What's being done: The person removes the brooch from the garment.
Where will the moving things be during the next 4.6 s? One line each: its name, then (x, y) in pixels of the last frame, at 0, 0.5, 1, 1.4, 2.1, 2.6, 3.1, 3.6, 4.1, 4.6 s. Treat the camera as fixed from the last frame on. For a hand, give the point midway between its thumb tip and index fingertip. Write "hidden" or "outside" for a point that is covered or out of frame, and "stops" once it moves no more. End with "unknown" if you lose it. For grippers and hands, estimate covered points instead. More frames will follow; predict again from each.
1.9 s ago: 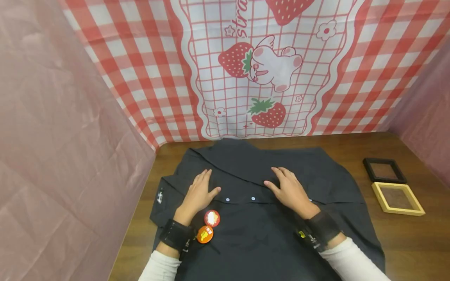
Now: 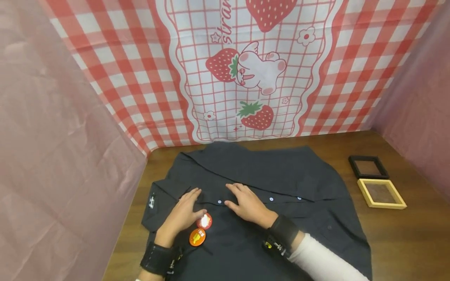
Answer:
left hand: (208, 199) (204, 202) (207, 204) (205, 208) (206, 216) (204, 219) (205, 220) (204, 219) (204, 216) (204, 213)
right hand: (230, 192) (222, 199) (220, 203) (217, 208) (213, 215) (211, 220) (210, 222) (210, 221) (209, 217) (207, 213)

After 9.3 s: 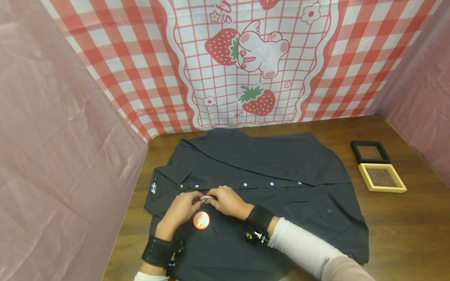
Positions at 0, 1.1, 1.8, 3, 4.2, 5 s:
round red brooch with yellow design: (206, 199) (208, 198) (207, 198) (209, 197) (212, 197) (217, 198)

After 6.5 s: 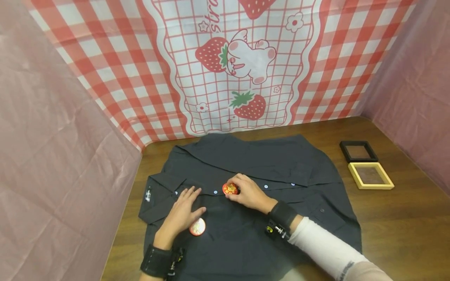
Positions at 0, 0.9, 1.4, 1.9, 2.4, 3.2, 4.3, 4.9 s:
round red brooch with yellow design: (230, 189) (240, 180) (244, 174) (258, 168) (272, 159) (293, 158) (319, 155) (326, 154)
right hand: (230, 190) (240, 181) (244, 175) (258, 169) (273, 160) (293, 158) (319, 156) (326, 153)

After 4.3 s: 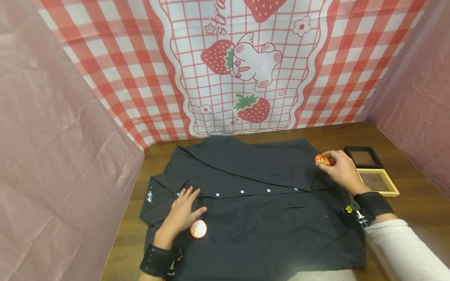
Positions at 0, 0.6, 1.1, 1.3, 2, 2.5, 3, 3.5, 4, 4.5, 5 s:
round red brooch with yellow design: (323, 160) (331, 159) (337, 158) (339, 159) (349, 157) (355, 155) (359, 154) (360, 154) (362, 154) (357, 154) (357, 154)
right hand: (323, 161) (330, 158) (336, 157) (338, 157) (348, 156) (354, 155) (359, 155) (361, 155) (364, 155) (365, 157) (363, 159)

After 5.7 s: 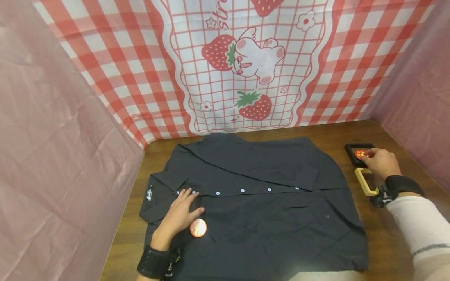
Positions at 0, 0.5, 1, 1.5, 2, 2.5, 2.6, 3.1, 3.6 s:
right hand: (366, 157) (363, 152) (361, 151) (351, 148) (345, 151) (334, 155) (332, 155) (327, 154) (322, 156)

